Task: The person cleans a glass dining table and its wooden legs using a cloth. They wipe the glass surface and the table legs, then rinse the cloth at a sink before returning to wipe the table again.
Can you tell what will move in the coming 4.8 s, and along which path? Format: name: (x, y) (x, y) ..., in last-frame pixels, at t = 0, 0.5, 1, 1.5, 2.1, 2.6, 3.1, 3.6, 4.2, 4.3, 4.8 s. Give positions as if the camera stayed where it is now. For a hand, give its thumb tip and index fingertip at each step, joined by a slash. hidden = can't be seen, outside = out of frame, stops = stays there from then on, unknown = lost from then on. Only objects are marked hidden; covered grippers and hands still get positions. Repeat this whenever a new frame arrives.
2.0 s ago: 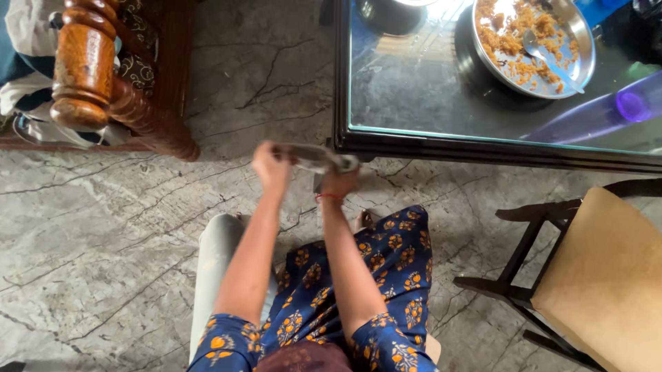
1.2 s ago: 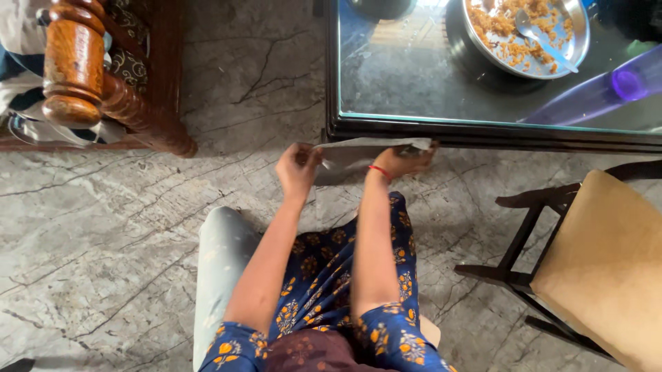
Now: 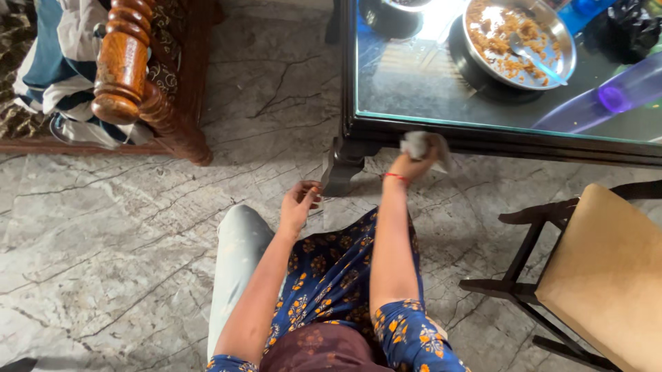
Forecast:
grey cleaning cloth: (423, 148) (328, 176) (378, 170) (362, 181) (313, 190) (319, 156) (324, 174) (344, 194) (332, 178) (321, 169) (324, 154)
left hand: (316, 190)/(320, 186) (284, 193)/(288, 191) (302, 221)/(306, 222) (330, 182)/(328, 175) (315, 182)/(310, 182) (330, 177)/(327, 157) (342, 188)/(340, 166) (345, 193)/(344, 185) (318, 176)/(319, 175) (308, 172)/(311, 170) (329, 177)/(326, 165)
right hand: (415, 143)/(427, 135) (334, 180)/(345, 169) (384, 164)/(380, 162) (363, 185)/(365, 179) (319, 187)/(327, 172) (335, 173)/(335, 162) (360, 181)/(354, 173) (382, 190)/(385, 181) (333, 184)/(334, 175) (324, 177)/(326, 165) (331, 175)/(327, 157)

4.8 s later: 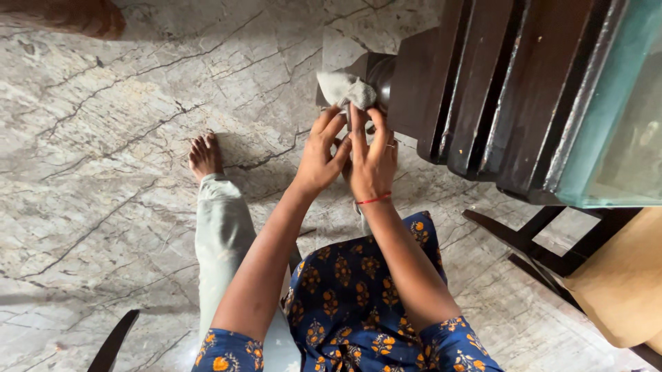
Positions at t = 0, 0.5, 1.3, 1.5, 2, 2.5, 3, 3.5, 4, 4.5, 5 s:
grey cleaning cloth: (346, 91) (352, 115) (384, 141) (371, 138) (323, 119) (354, 52) (354, 96) (361, 89) (349, 61) (340, 64) (343, 69)
left hand: (350, 137)/(347, 113) (368, 162)/(367, 136) (353, 139)/(333, 106) (341, 131)/(324, 107) (325, 127)/(313, 100) (382, 62)/(408, 41) (353, 124)/(365, 84) (355, 106)/(349, 73) (344, 64)/(345, 44) (353, 69)/(366, 42) (348, 61)/(342, 43)
right hand: (355, 135)/(354, 106) (369, 160)/(381, 130) (400, 125)/(403, 117) (382, 136)/(395, 125) (342, 139)/(342, 106) (409, 129)/(392, 127) (391, 128)/(380, 125) (403, 122)/(385, 123) (420, 120)/(405, 128) (431, 131)/(411, 142) (436, 137)/(413, 148)

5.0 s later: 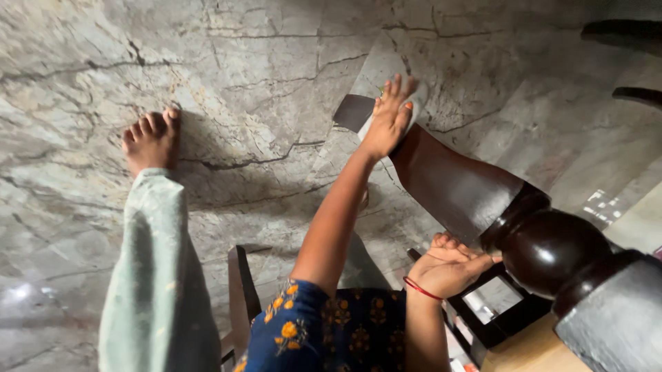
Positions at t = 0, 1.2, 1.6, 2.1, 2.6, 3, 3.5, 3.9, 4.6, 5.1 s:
grey cleaning cloth: (398, 112) (372, 109) (351, 124) (357, 230) (412, 218) (339, 143) (368, 172) (405, 207) (335, 125) (460, 186)
left hand: (411, 108)/(410, 80) (371, 124)/(376, 106) (352, 126)/(344, 120) (369, 208)/(361, 193) (343, 281)/(344, 257) (339, 260)/(344, 239) (337, 233)/(339, 215) (350, 222)/(356, 195) (349, 220)/(346, 192) (341, 212)/(336, 184)
right hand: (501, 265)/(463, 257) (501, 272)/(467, 261) (494, 265)/(458, 264) (385, 210)/(383, 194) (424, 240)/(437, 230) (368, 156)/(378, 155) (423, 222)/(450, 230) (393, 211)/(417, 215) (353, 123)/(351, 117) (445, 193)/(467, 191)

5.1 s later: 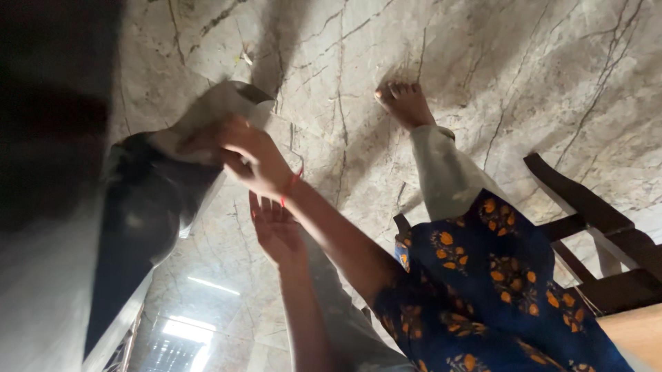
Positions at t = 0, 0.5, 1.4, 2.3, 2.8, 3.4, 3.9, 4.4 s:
grey cleaning cloth: (212, 116) (195, 118) (235, 167) outside hidden hidden hidden hidden
left hand: (256, 212)/(253, 190) (270, 211)/(269, 195) (296, 209)/(296, 195) outside unknown
right hand: (217, 142)/(193, 141) (204, 121)/(193, 99) (234, 142)/(227, 151) unknown

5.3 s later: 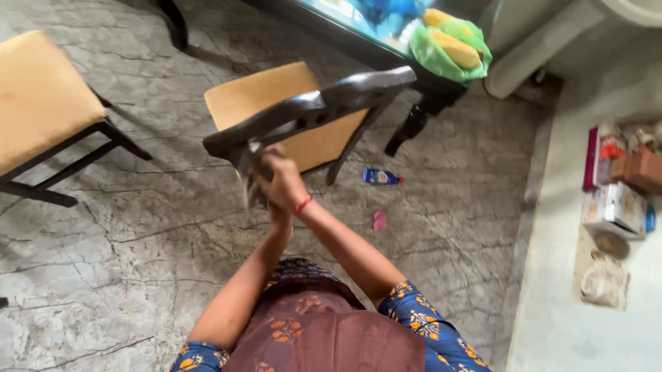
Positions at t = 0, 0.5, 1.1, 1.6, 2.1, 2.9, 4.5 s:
grey cleaning cloth: (254, 174) (241, 124) (376, 76) (416, 202) (430, 159) (411, 139) hidden
left hand: (281, 184)/(285, 177) (284, 171)/(289, 166) (298, 172)/(306, 176) (363, 188)/(369, 192) (397, 158)/(400, 161) (394, 147)/(393, 146) (379, 146)/(378, 146)
right hand: (256, 167)/(259, 154) (222, 144)/(217, 122) (381, 97)/(378, 79) (413, 195)/(427, 194) (431, 159)/(439, 156) (415, 137)/(420, 134) (419, 125)/(420, 126)

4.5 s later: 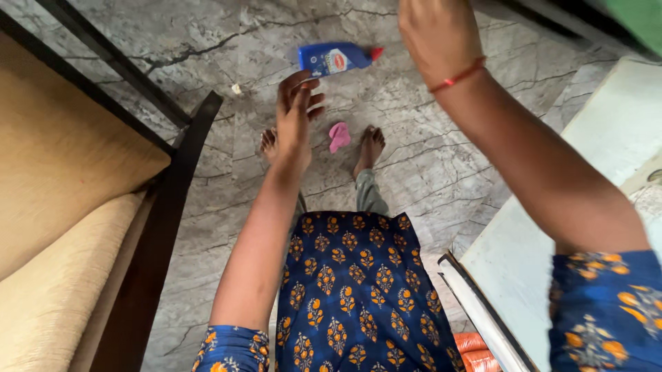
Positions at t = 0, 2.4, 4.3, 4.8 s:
left hand: (306, 89)/(306, 76) (367, 8)/outside (323, 73)/(317, 53) (301, 80)/(294, 62)
right hand: (423, 7)/(427, 8) (409, 64)/(409, 46) (383, 11)/(404, 2) unknown

